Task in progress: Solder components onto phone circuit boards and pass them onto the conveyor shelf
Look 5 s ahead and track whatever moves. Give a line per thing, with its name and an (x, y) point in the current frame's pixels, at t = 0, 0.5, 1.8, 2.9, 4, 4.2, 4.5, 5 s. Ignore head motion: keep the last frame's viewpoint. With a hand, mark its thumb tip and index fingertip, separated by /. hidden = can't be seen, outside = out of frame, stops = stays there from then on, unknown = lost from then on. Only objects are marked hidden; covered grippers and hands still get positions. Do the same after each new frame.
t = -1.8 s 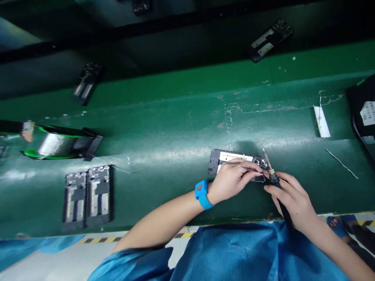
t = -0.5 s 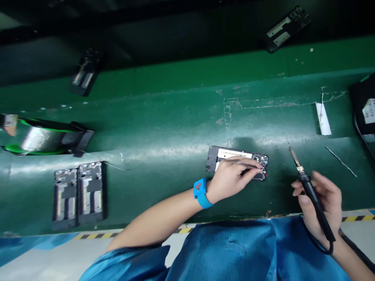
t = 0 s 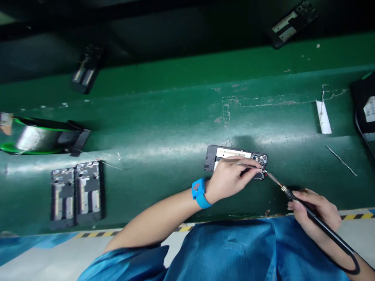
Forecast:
black soldering iron: (305, 208) (306, 207) (300, 180) (292, 185) (310, 212) (308, 213) (308, 212) (316, 205)
right hand: (294, 202)/(296, 197) (296, 201)/(299, 195) (281, 178)/(288, 174) (278, 186)/(278, 179) (298, 206)/(304, 200) (295, 205)/(299, 202) (293, 205)/(298, 201) (307, 200)/(311, 199)

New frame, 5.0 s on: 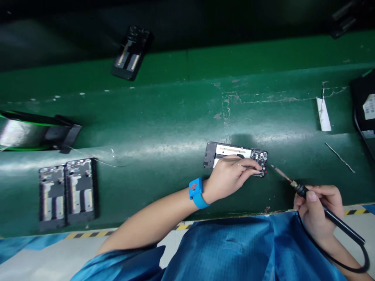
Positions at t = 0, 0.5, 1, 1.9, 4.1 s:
black soldering iron: (315, 201) (298, 217) (311, 205) (311, 205) (319, 173)
phone frame with circuit board: (131, 53) (131, 53) (131, 53) (131, 53) (184, 34)
left hand: (257, 171)/(259, 169) (258, 171)/(259, 169) (257, 172)/(259, 170) (257, 171)/(259, 169) (196, 52)/(171, 41)
right hand: (306, 196)/(310, 195) (287, 206)/(289, 204) (297, 198)/(302, 197) (296, 198)/(301, 196) (302, 169)/(310, 157)

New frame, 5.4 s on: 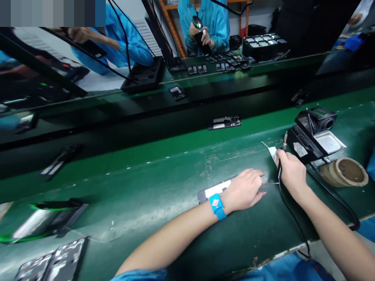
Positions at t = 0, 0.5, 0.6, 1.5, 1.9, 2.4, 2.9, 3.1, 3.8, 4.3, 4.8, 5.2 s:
black soldering iron: (282, 160) (291, 169) (299, 180) (311, 198) (310, 197) (310, 196) (313, 198) (305, 198) (245, 187) (246, 189) (247, 190) (249, 206)
metal tweezers: hidden (230, 194) (224, 204) (234, 220) (234, 220) (233, 219) (224, 212) (216, 207) (209, 209) (219, 204) (219, 204) (218, 200)
phone frame with circuit board: (224, 190) (223, 192) (222, 193) (222, 193) (222, 193) (222, 193) (222, 193) (222, 192) (213, 210) stops
left hand: (265, 195)/(258, 188) (229, 200)/(233, 207) (225, 210)/(231, 217) (237, 223)/(243, 223) (237, 224)/(243, 224) (237, 224)/(243, 224) (232, 220)/(239, 219) (223, 211)/(230, 209) (217, 213)/(219, 210) (228, 206)/(231, 206) (227, 205)/(229, 204) (226, 202)/(228, 202)
right hand: (279, 159)/(277, 157) (285, 169)/(285, 166) (288, 176)/(288, 171) (301, 187)/(304, 186) (300, 187)/(303, 185) (300, 186)/(303, 185) (307, 190)/(308, 188) (297, 196)/(296, 185) (242, 191)/(235, 186) (242, 190)/(237, 185) (242, 191)/(237, 187) (248, 210)/(241, 209)

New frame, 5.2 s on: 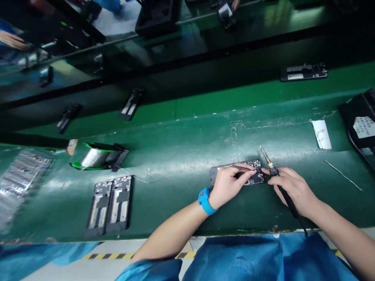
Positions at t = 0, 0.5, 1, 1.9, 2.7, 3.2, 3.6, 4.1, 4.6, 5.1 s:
black soldering iron: (278, 181) (275, 185) (299, 181) (299, 183) (304, 191) (304, 197) (309, 193) stops
right hand: (275, 184)/(269, 182) (271, 186)/(266, 184) (289, 191)/(284, 173) (294, 196)/(284, 174) (299, 189)/(295, 183) (289, 192)/(289, 186) (296, 189)/(296, 182) (298, 184)/(298, 179) stops

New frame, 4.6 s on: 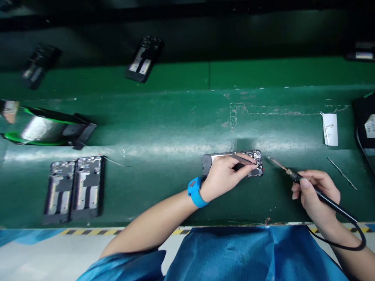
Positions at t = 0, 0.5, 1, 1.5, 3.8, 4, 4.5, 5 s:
black soldering iron: (311, 189) (311, 190) (312, 203) (308, 203) hidden (323, 184) (318, 182) (319, 183)
metal tweezers: (243, 160) (242, 159) (243, 159) (244, 159) hidden (171, 37) (233, 178) (238, 182)
phone frame with circuit board: (145, 59) (145, 59) (145, 59) (145, 59) (186, 54) (191, 55) (248, 168) (243, 167)
left hand: (254, 166)/(254, 167) (254, 166)/(254, 167) (254, 166)/(254, 165) (253, 166)/(253, 165) (197, 63)/(170, 54) (197, 68)/(174, 57) (243, 190)/(234, 180) (243, 206)/(253, 208)
right hand: (299, 182)/(299, 176) (299, 182)/(302, 175) (300, 196)/(301, 193) (292, 194)/(295, 191) unknown

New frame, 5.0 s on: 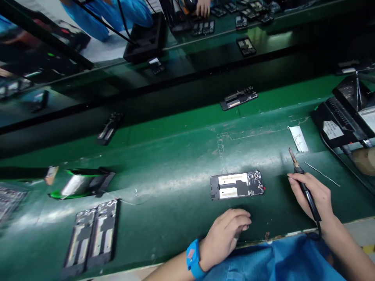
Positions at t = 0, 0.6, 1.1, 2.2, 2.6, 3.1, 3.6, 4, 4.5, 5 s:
black soldering iron: (305, 186) (305, 195) (296, 197) (275, 202) (287, 200) (306, 219) (304, 224) (308, 221) (310, 213) (289, 202)
metal tweezers: (232, 200) (238, 203) (248, 190) (248, 188) (247, 187) (247, 187) (247, 186) (247, 186) (244, 189) (245, 186)
left hand: (242, 224)/(250, 224) (251, 202)/(255, 202) (256, 191)/(258, 190) (257, 189)/(259, 189) (257, 189)/(258, 188) (257, 189)/(258, 189) (257, 189)/(258, 190) (256, 188)/(257, 190) (254, 189)/(256, 186) (254, 186)/(257, 184)
right hand: (290, 182)/(289, 177) (292, 192)/(287, 180) (284, 194)/(279, 184) (274, 206)/(264, 199) (278, 209)/(272, 193) (293, 216)/(297, 209) (290, 214)/(292, 210) (296, 214)/(298, 209) (302, 208)/(303, 203) (276, 206)/(274, 198)

